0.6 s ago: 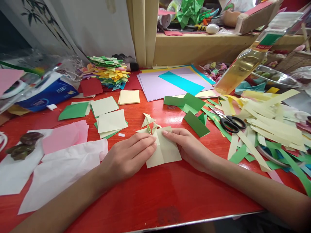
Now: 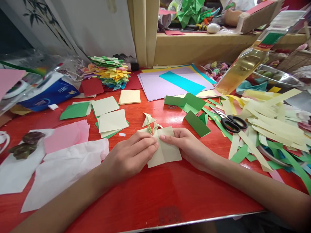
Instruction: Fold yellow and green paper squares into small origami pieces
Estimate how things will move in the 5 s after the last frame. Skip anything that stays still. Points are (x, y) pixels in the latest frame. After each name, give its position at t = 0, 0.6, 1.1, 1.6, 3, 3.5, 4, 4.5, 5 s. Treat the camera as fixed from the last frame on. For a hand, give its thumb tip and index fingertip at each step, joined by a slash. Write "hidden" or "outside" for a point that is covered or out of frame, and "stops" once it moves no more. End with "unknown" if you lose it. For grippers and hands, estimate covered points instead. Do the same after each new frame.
pale yellow paper square: (163, 148) (166, 151) (164, 155) (165, 159) (157, 150) (157, 151) (156, 151) (158, 152) (158, 153)
left hand: (152, 152)/(159, 149) (155, 151)/(160, 151) (154, 144)/(150, 150) (154, 147)/(152, 154) (149, 135)/(146, 146) (150, 137)/(145, 146) (150, 137)/(145, 146) stops
right hand: (160, 135)/(156, 141) (159, 138)/(159, 144) (158, 144)/(154, 138) (159, 141)/(158, 147) (162, 139)/(148, 130) (160, 137)/(150, 126) (160, 138)/(148, 131) (158, 140)/(148, 134) (159, 142)/(148, 134)

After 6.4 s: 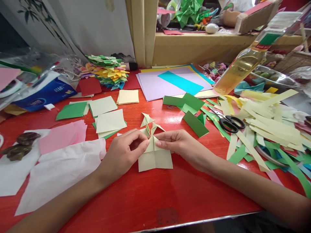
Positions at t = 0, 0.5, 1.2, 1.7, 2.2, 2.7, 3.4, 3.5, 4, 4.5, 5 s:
pale yellow paper square: (155, 155) (154, 163) (152, 163) (158, 148) (157, 138) (156, 145) (151, 151) stops
left hand: (149, 141)/(147, 147) (152, 141)/(147, 149) (151, 143)/(148, 150) (145, 136)/(141, 144) (147, 137)/(143, 144) (145, 136)/(150, 138) (143, 135)/(150, 139) (143, 136)/(150, 140) (143, 136)/(150, 140) (144, 136)/(152, 137) (144, 138)/(152, 132)
right hand: (156, 142)/(146, 138) (154, 149)/(145, 134) (153, 149)/(160, 160) (161, 131)/(161, 137) (161, 131)/(159, 134) (161, 135)/(152, 127) (153, 145)/(144, 132) (152, 145)/(143, 134) (155, 137)/(145, 130) (153, 141)/(144, 135) (153, 141)/(144, 140)

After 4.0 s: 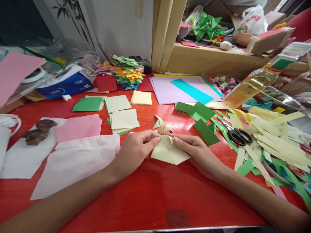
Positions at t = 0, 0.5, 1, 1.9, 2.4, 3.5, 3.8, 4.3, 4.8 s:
pale yellow paper square: (168, 150) (169, 151) (169, 152) (170, 153) (171, 154) (172, 156) (172, 159) (173, 157) (170, 133)
left hand: (161, 137)/(166, 142) (163, 137)/(168, 139) (161, 139)/(168, 134) (164, 141)/(169, 134) (165, 141)/(168, 135) (167, 142)/(168, 138) (167, 144)/(167, 146) (165, 141)/(163, 150) (159, 132)/(156, 137)
right hand: (173, 139)/(162, 132) (171, 143)/(161, 136) (171, 143)/(160, 141) (171, 145)/(161, 143) (173, 142)/(161, 142) (170, 144)/(161, 144) (169, 147)/(166, 155) (171, 145)/(171, 154) (183, 127)/(171, 127)

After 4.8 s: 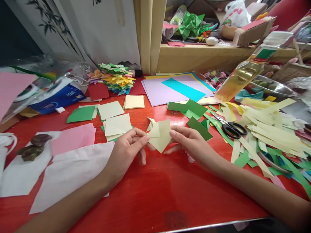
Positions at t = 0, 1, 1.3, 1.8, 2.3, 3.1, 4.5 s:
pale yellow paper square: (160, 135) (159, 145) (158, 142) (159, 144) (160, 143) (163, 145) (164, 152)
left hand: (149, 135)/(147, 141) (154, 140)/(153, 142) (150, 138)/(150, 135) (152, 138)/(150, 136) (153, 139)/(153, 135) (152, 140)/(160, 139) (161, 146)/(159, 146)
right hand: (171, 128)/(161, 129) (165, 140)/(164, 143) (163, 139)/(164, 144) (164, 140)/(166, 146) (166, 138)/(161, 136) (169, 135)/(162, 135) (165, 140)/(162, 145)

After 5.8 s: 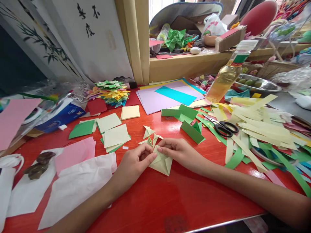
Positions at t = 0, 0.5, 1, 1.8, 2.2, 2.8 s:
pale yellow paper square: (162, 161) (158, 157) (154, 154) (154, 148) (154, 148) (152, 153)
left hand: (157, 152)/(154, 159) (154, 150)/(153, 155) (149, 145)/(151, 148) (148, 145)/(151, 145) (144, 145)/(150, 148) (141, 142)/(145, 138)
right hand: (158, 148)/(158, 155) (158, 148)/(157, 154) (158, 146)/(154, 149) (158, 145)/(152, 140) (162, 144)/(159, 148) (156, 151)/(154, 150)

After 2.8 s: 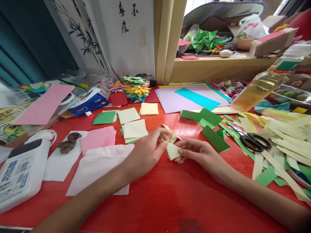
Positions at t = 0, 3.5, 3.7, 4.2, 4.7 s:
pale yellow paper square: (173, 151) (176, 143) (176, 147) (177, 138) (177, 136)
left hand: (164, 138)/(168, 135) (155, 209)/(160, 219) (174, 144)/(174, 138) (176, 139)/(177, 143) (177, 140)/(180, 133)
right hand: (179, 150)/(175, 149) (184, 141)/(180, 141) (183, 143)/(179, 142) (183, 140)/(180, 145) (185, 136)/(180, 140)

